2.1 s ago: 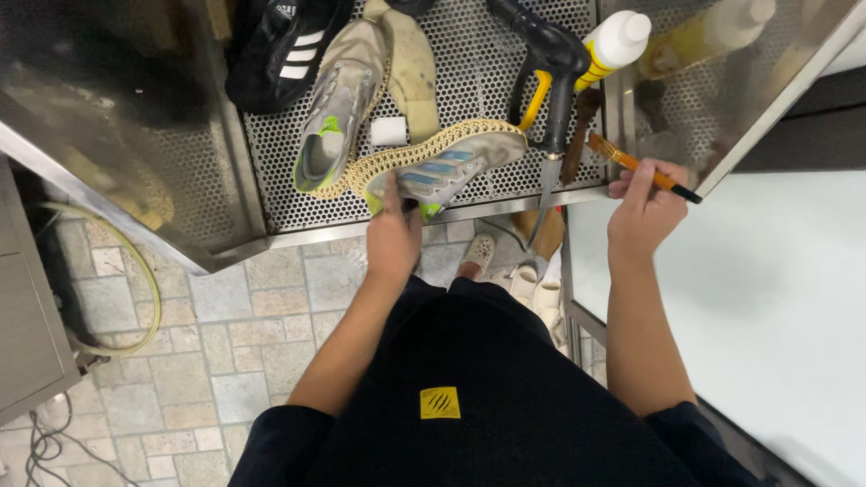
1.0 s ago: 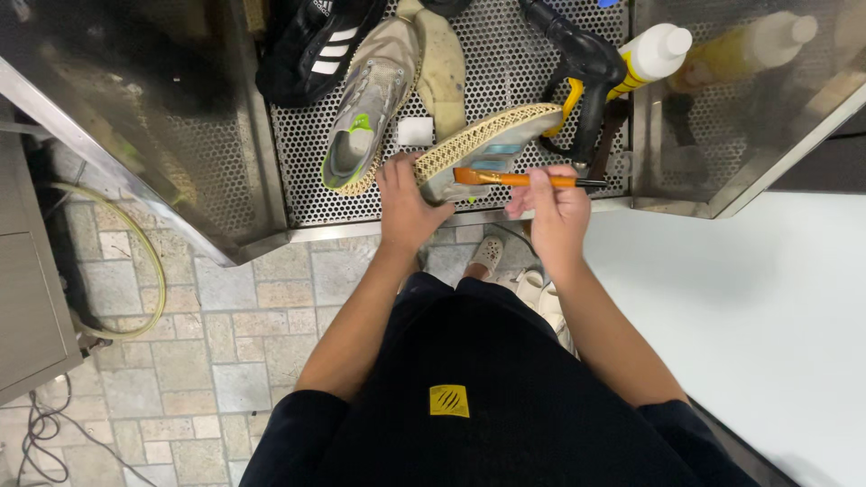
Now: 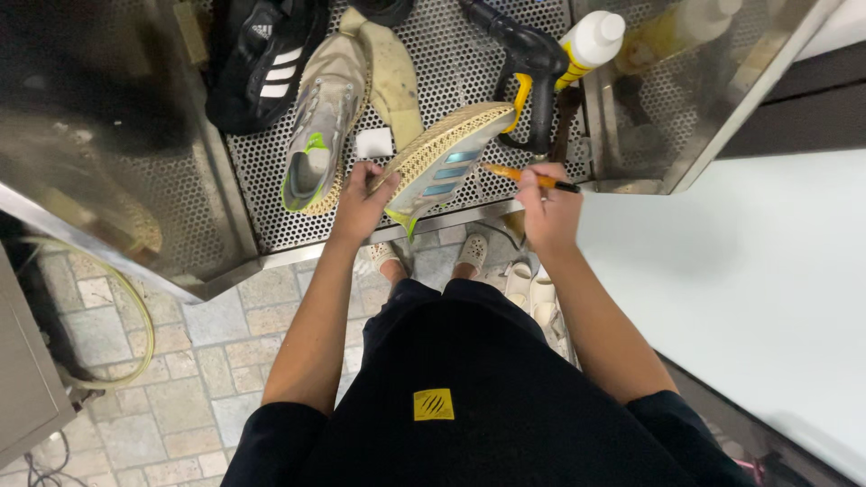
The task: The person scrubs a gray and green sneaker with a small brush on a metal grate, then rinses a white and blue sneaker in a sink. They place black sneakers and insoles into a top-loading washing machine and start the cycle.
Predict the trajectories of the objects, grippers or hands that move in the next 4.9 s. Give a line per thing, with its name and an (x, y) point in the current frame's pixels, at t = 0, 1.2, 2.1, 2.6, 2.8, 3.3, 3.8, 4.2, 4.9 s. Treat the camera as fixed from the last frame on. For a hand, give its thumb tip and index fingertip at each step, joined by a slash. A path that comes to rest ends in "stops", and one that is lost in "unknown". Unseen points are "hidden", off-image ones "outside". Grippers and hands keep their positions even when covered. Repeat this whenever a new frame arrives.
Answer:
gray and green sneaker: (440, 162) (467, 131) (466, 130) (467, 132) (466, 134) (466, 138) (465, 136) (463, 138) (461, 144)
small orange-handled brush: (528, 176) (563, 180) (555, 175) (608, 156) (636, 143) (605, 149) (554, 182) (551, 146) (560, 152)
left hand: (396, 176)/(378, 176) (434, 123)/(445, 148) (435, 124)/(446, 161) (435, 125)/(446, 159) (433, 133)/(436, 151) (434, 141)/(437, 164) (436, 149)/(429, 164) (435, 156)/(433, 171) (436, 167)/(429, 178)
right hand: (528, 177)/(527, 175) (573, 172)/(564, 172) (546, 172)/(546, 174) (610, 150)/(610, 147) (638, 137)/(636, 141) (600, 146)/(607, 148) (558, 175)/(554, 174) (552, 138)/(547, 141) (564, 145)/(560, 149)

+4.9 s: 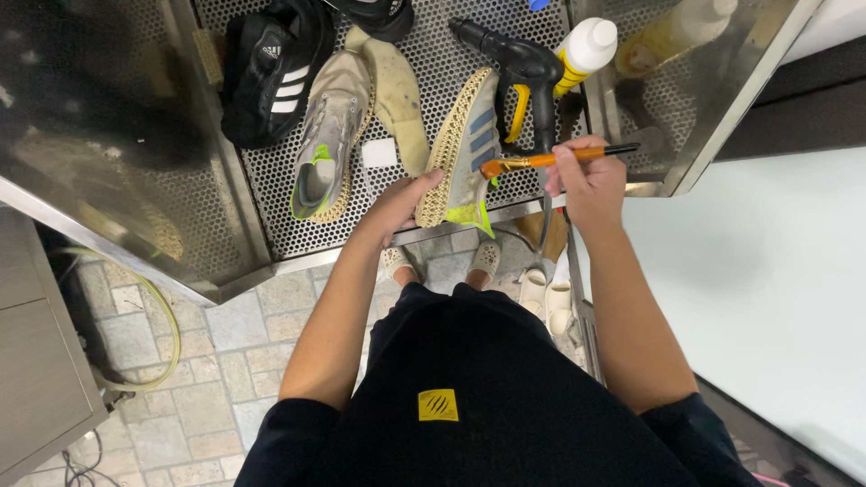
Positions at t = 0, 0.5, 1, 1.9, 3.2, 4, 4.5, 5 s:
gray and green sneaker: (464, 152) (463, 153) (462, 152) (454, 175) (410, 205) (362, 210) (331, 219) (331, 219)
gray and green sneaker: (332, 135) (332, 135) (332, 135) (332, 135) (328, 136) (298, 114) (449, 139) (466, 143)
small orange-handled brush: (559, 157) (627, 162) (631, 171) (552, 162) (518, 190) (447, 233) (590, 187) (623, 160)
left hand: (437, 174)/(434, 186) (433, 174)/(439, 187) (430, 171)/(431, 180) (409, 196)/(422, 196) (317, 191)/(296, 197) (240, 151)/(238, 145) (396, 186)/(405, 186) (442, 201)/(439, 197)
right hand: (562, 150)/(559, 154) (626, 154)/(626, 161) (638, 165)/(632, 167) (563, 154)/(555, 155) (501, 156)/(499, 158) (435, 193)/(431, 201) (609, 180)/(602, 178) (620, 158)/(613, 171)

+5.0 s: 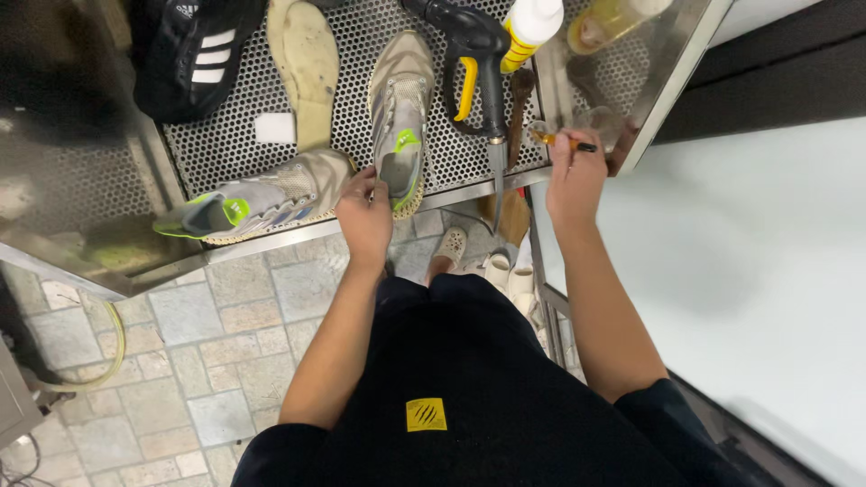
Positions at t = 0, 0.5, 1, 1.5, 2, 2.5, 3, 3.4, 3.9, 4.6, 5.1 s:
gray and green sneaker: (402, 119) (406, 110) (376, 106) (371, 112) (372, 111) (393, 115) (406, 114) (409, 125) (397, 118) (387, 116) (395, 125)
small orange-handled brush: (564, 141) (557, 139) (506, 190) (457, 151) (445, 160) (577, 137) (562, 137) (571, 158) (458, 171) (457, 166) (532, 125)
left hand: (381, 182)/(379, 178) (431, 177)/(413, 158) (376, 141)/(379, 134) (364, 137)/(372, 136) (345, 125)/(356, 150) (403, 161)/(398, 157) (438, 186)/(427, 166) (410, 202)/(406, 189) (364, 149)/(382, 147) (344, 144)/(370, 148) (373, 180)/(387, 182)
right hand: (561, 138)/(555, 152) (553, 137)/(554, 135) (504, 197)/(512, 180) (452, 156)/(460, 141) (440, 165)/(445, 150) (572, 137)/(581, 130) (554, 139)/(562, 131) (574, 158)/(579, 148) (463, 173)/(466, 161) (461, 166)/(464, 153) (529, 128)/(536, 119)

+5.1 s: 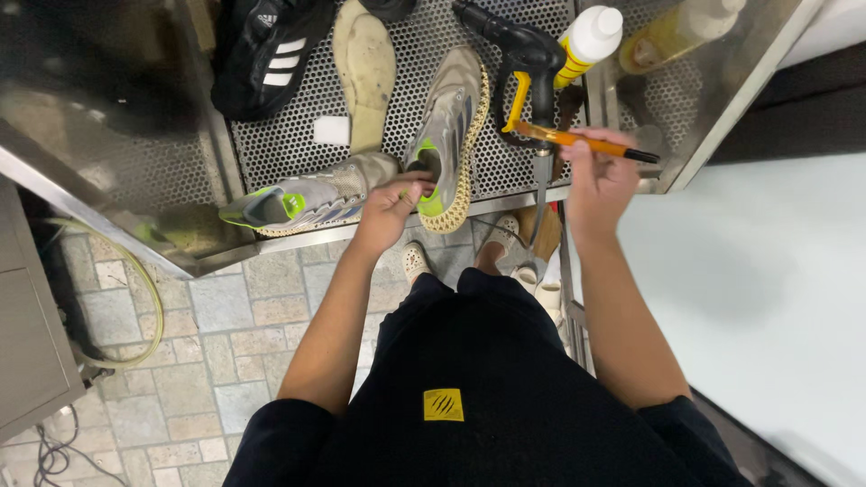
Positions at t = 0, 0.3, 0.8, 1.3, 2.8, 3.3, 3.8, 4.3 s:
small orange-handled brush: (585, 142) (620, 160) (622, 168) (508, 178) (615, 144) (594, 154) (516, 148) (473, 133)
left hand: (423, 187)/(435, 190) (451, 214)/(444, 206) (470, 168)/(454, 174) (420, 157)/(423, 169) (416, 163)/(423, 183) (417, 193)/(424, 185) stops
right hand: (582, 145)/(589, 136) (614, 161)/(622, 152) (613, 170)/(619, 159) (507, 184)/(506, 169) (608, 149)/(614, 140) (599, 154)/(599, 147) (514, 152)/(514, 143) (475, 131)/(476, 123)

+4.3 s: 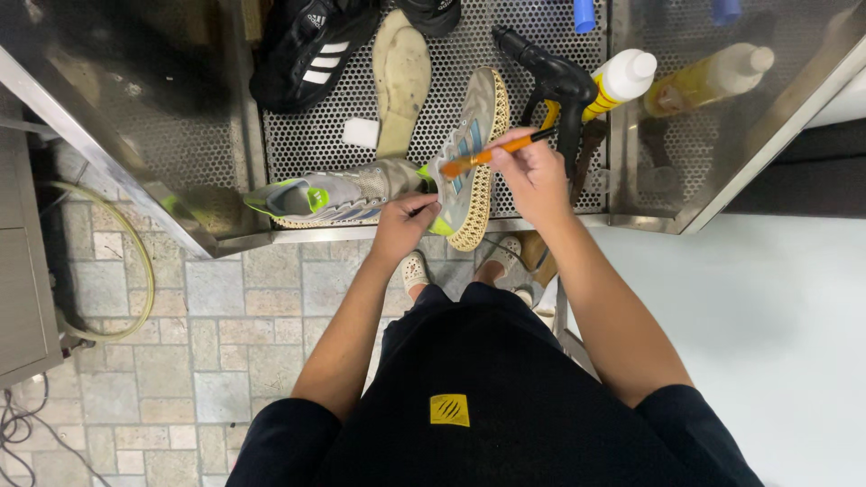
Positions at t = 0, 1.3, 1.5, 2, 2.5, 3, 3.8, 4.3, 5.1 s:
gray and green sneaker: (471, 158) (465, 157) (468, 165) (469, 162) (469, 159) (466, 158) (471, 170) (470, 179) (475, 190)
small orange-handled brush: (498, 150) (602, 156) (523, 145) (512, 114) (647, 166) (615, 182) (560, 123) (579, 144) (613, 187)
left hand: (437, 207)/(437, 197) (437, 199)/(427, 155) (439, 205)/(431, 158) (440, 207)/(432, 157) (441, 201)/(432, 158) (467, 206)/(426, 156) (450, 216)/(436, 158) (443, 228)/(443, 175) (483, 220)/(472, 202)
right hand: (501, 149)/(502, 141) (609, 160)/(610, 151) (526, 144)/(525, 137) (509, 115)/(512, 105) (638, 166)/(644, 156) (614, 185)/(619, 178) (556, 126)/(559, 117) (579, 144)/(583, 135) (611, 188)/(614, 183)

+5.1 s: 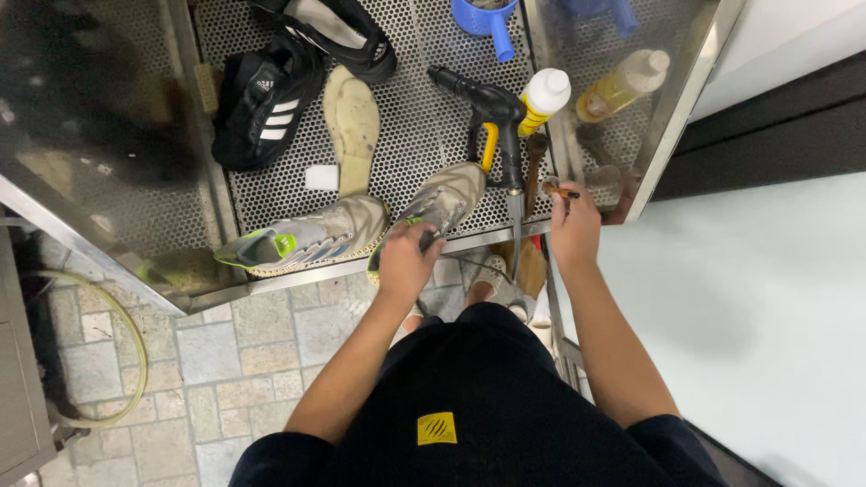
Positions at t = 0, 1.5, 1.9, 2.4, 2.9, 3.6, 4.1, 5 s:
small orange-handled brush: (560, 191) (543, 178) (585, 195) (571, 188) (527, 177) (542, 161) (591, 174) (514, 188)
left hand: (444, 240)/(432, 225) (436, 240)/(426, 229) (427, 234)/(421, 228) (403, 231)/(400, 225) (410, 229)/(407, 222) (415, 231)/(412, 226) (424, 230)/(419, 221) (431, 248)/(429, 222)
right hand: (558, 192)/(560, 187) (543, 178)/(546, 169) (579, 198)/(583, 188) (567, 192)/(571, 182) (533, 176)/(533, 168) (545, 156)/(549, 150) (583, 178)/(588, 169) (514, 187)/(516, 181)

